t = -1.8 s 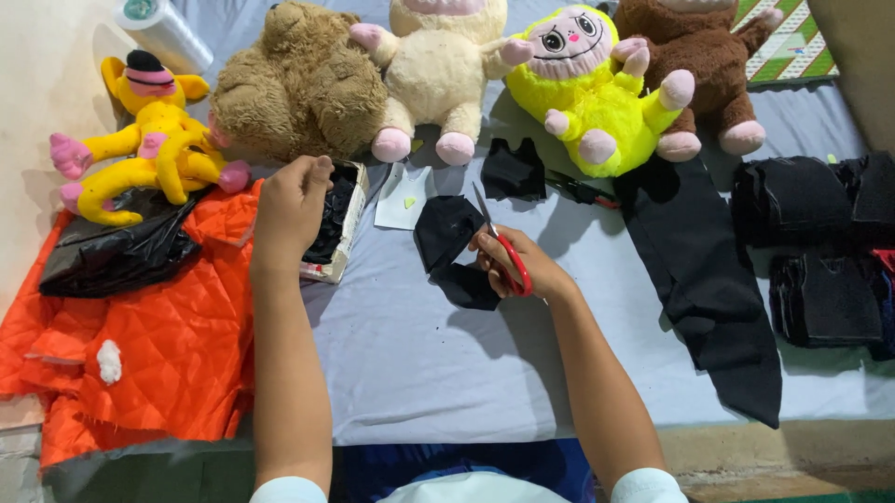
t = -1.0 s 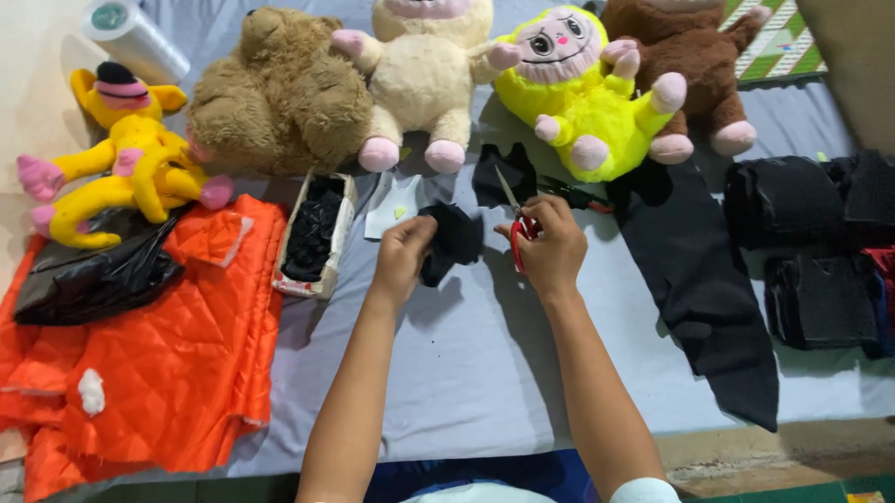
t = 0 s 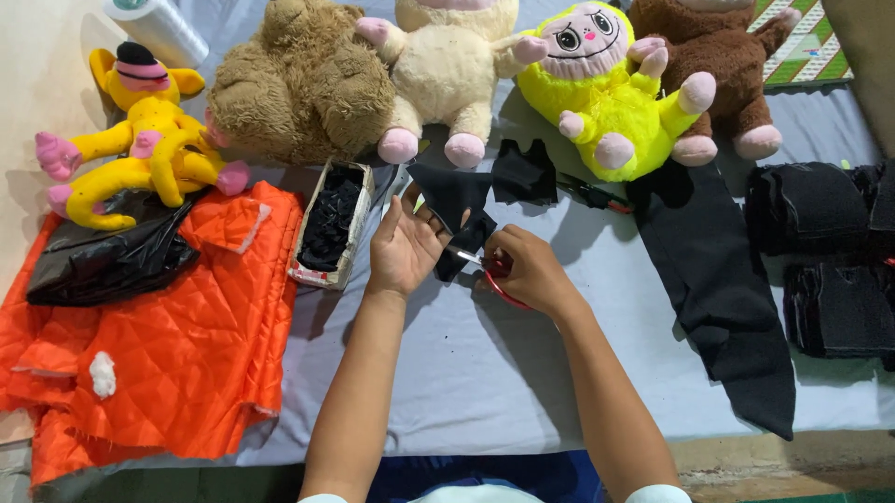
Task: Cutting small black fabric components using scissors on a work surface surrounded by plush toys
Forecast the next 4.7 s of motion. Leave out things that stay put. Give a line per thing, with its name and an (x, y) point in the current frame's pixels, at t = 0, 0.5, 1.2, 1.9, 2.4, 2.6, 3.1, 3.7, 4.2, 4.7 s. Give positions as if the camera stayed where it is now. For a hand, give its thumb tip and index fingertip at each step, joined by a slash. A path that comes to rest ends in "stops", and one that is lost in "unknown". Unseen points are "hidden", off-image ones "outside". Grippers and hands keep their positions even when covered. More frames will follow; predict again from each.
small black fabric piece: (452, 193) (459, 219) (501, 219) (479, 254) (473, 249) (472, 248) (469, 222) (463, 222) (457, 222) (462, 215)
vest-shaped black fabric cutout: (524, 173) (524, 173) (524, 173) (524, 173) (524, 173) (524, 173) (524, 173) (503, 182) (506, 148) (510, 163)
left hand: (394, 193)/(421, 171) (422, 200)/(428, 206) (492, 240)/(509, 213) (481, 235)/(479, 214) (470, 230)/(469, 207) (469, 229)/(468, 206) (449, 194)/(461, 181) (455, 202)/(455, 179) (448, 198)/(449, 176) (459, 198)/(457, 172)
right hand: (492, 282)/(488, 259) (491, 287)/(488, 267) (503, 235)/(504, 229) (534, 213)/(542, 201) (505, 221)/(514, 203) (502, 222)/(510, 202) (517, 217)/(517, 202) (529, 183)/(534, 178) (525, 141)/(535, 121) (499, 228)/(503, 228)

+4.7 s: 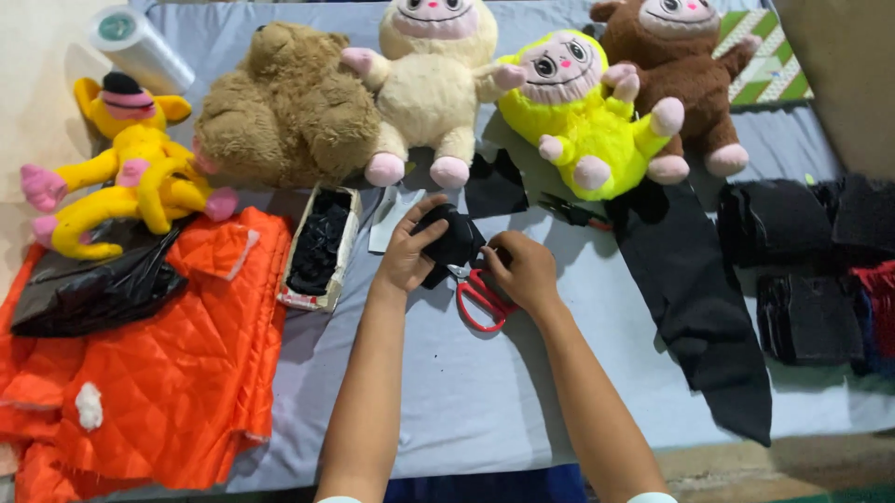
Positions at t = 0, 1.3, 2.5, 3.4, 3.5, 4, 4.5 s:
red-handled scissors: (477, 291) (466, 283) (468, 257) stops
small black fabric piece: (450, 238) (419, 224) (430, 226) stops
left hand: (446, 221)/(444, 196) (428, 219)/(415, 194) (446, 221)/(414, 183) stops
right hand: (486, 249)/(490, 249) (472, 309)/(472, 277) (464, 271)/(453, 236) stops

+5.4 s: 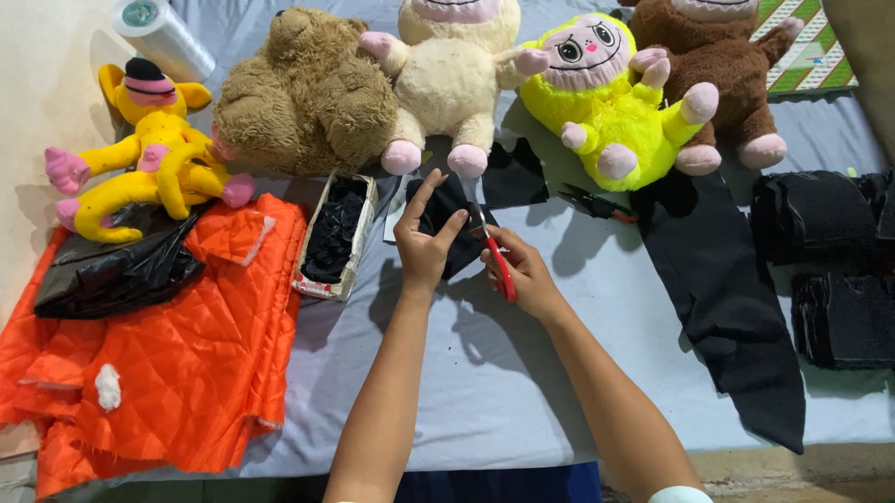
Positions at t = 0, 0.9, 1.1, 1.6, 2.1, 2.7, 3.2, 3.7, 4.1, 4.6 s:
red-handled scissors: (491, 247) (522, 220) (524, 220) (517, 232) (497, 258) (498, 252) (494, 250) (495, 249) (494, 248) (505, 238)
small black fabric piece: (449, 211) (486, 234) (491, 237) (474, 234) (463, 230) (469, 232) (464, 231) (464, 232) (462, 233) (479, 238)
left hand: (465, 210)/(432, 170) (503, 239)/(493, 193) (501, 238)/(496, 231) (459, 209)/(438, 203) (449, 207)/(427, 194) (472, 220)/(449, 198) (469, 217)/(446, 193) (468, 218)/(445, 194) (463, 219)/(441, 193) (480, 225)/(460, 201)
right hand: (482, 253)/(473, 227) (499, 237)/(504, 206) (503, 234)/(508, 204) (503, 235)/(497, 219) (490, 262)/(479, 269) (484, 254)/(474, 248) (482, 253)/(474, 248) (482, 252)/(473, 248) (480, 254)/(474, 250) (477, 252)/(489, 218)

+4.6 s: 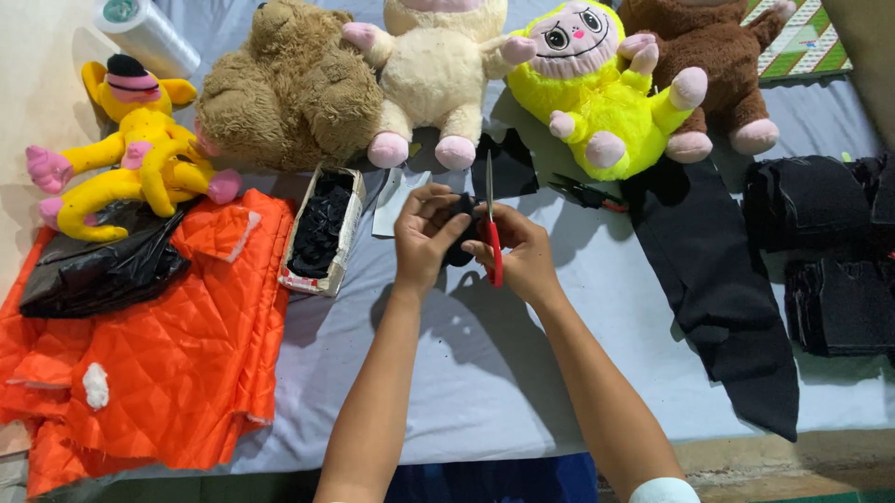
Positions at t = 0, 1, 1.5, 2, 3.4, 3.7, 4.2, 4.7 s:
red-handled scissors: (492, 229) (528, 220) (514, 235) (499, 251) (509, 260) stops
small black fabric piece: (460, 228) (487, 278) stops
left hand: (467, 216)/(447, 192) (455, 214)/(456, 212) (443, 197)/(443, 193) (448, 205)/(441, 186) (453, 220)/(463, 216) (430, 201)/(456, 210) (456, 221)/(463, 225) (457, 226)/(467, 221)
right hand: (465, 243)/(476, 209) (508, 227)/(522, 208) (505, 236)/(490, 234) (484, 258)/(479, 264) (491, 263)/(483, 274) (492, 258)/(487, 274) (491, 255)/(484, 277) (489, 259)/(478, 275)

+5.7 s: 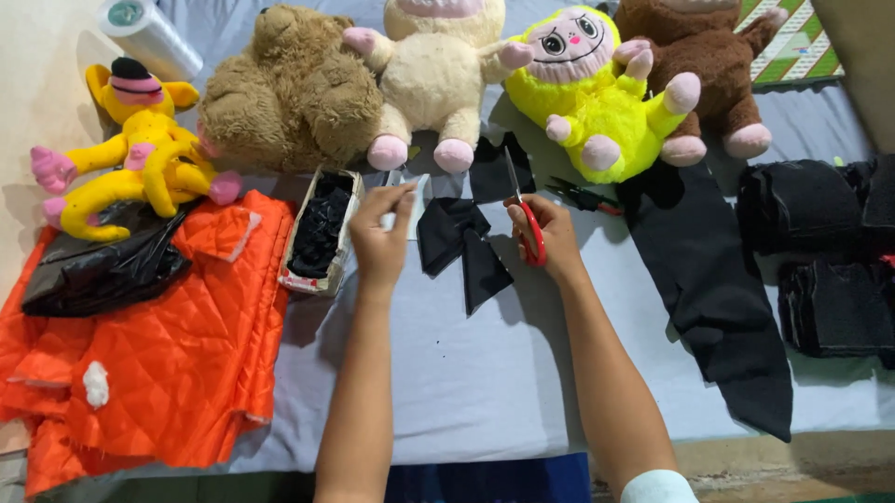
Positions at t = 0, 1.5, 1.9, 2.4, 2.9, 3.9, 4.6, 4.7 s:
red-handled scissors: (526, 214) (490, 247) (485, 278) (491, 283) stops
small black fabric piece: (484, 274) (435, 229) (437, 230) (470, 244) (473, 247) (460, 239) (465, 248) (462, 249)
left hand: (410, 191)/(416, 182) (413, 205)/(444, 202) (448, 220)/(446, 207) (450, 228)/(462, 222) (453, 228)/(457, 241) (471, 232)/(469, 223) (474, 240)/(469, 238) (470, 239)/(460, 243)
right hand: (511, 207)/(507, 206) (486, 257)/(488, 237) (469, 244)/(472, 230) (501, 230)/(495, 206) (498, 237)/(504, 197) (500, 239)/(494, 204) (481, 239)/(491, 223) (479, 239)/(490, 223)

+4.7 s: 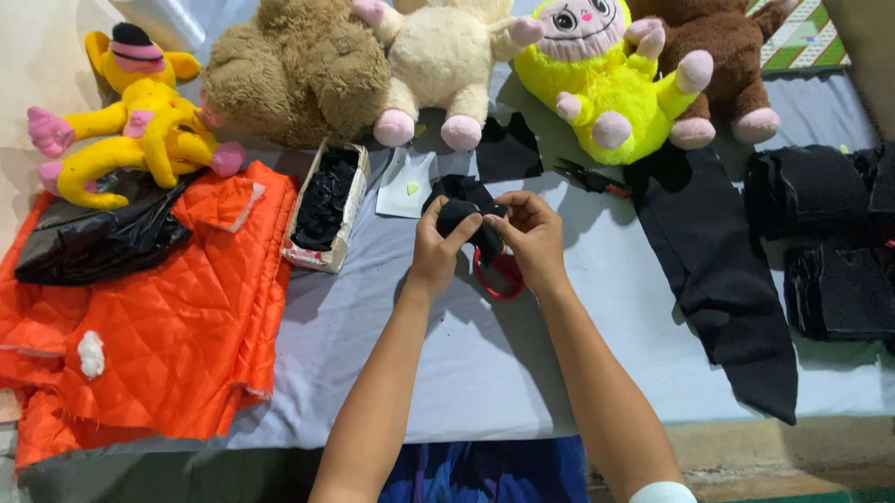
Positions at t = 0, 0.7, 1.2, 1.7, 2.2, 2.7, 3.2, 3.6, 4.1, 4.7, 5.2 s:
red-handled scissors: (494, 271) (494, 271) (494, 271) (494, 271) (494, 271) (521, 247) (542, 261) stops
small black fabric piece: (470, 225) (471, 211) (505, 193) (508, 152) stops
long tapered black fabric piece: (459, 187) (459, 187) (459, 187) (459, 187) (459, 187) (470, 210) (484, 213) (481, 210) (514, 222) (462, 234) (424, 242)
left hand: (478, 215)/(468, 219) (470, 193)/(455, 207) (467, 194)/(455, 194) (402, 182)/(403, 185) (444, 186)/(433, 183) (446, 195)/(446, 192) (466, 197)/(460, 207) (455, 194)/(449, 206) (471, 216)/(461, 240) (435, 205)/(410, 202) (499, 229)/(503, 217)
right hand: (487, 217)/(498, 201) (499, 208)/(499, 198) (533, 178)/(531, 170) (527, 121)/(522, 110) (501, 153)/(505, 151) (513, 230)/(517, 215) (487, 220)/(483, 208) (479, 235)/(492, 234) (566, 175)/(586, 195) (518, 213)/(519, 205) (515, 215)/(517, 199)

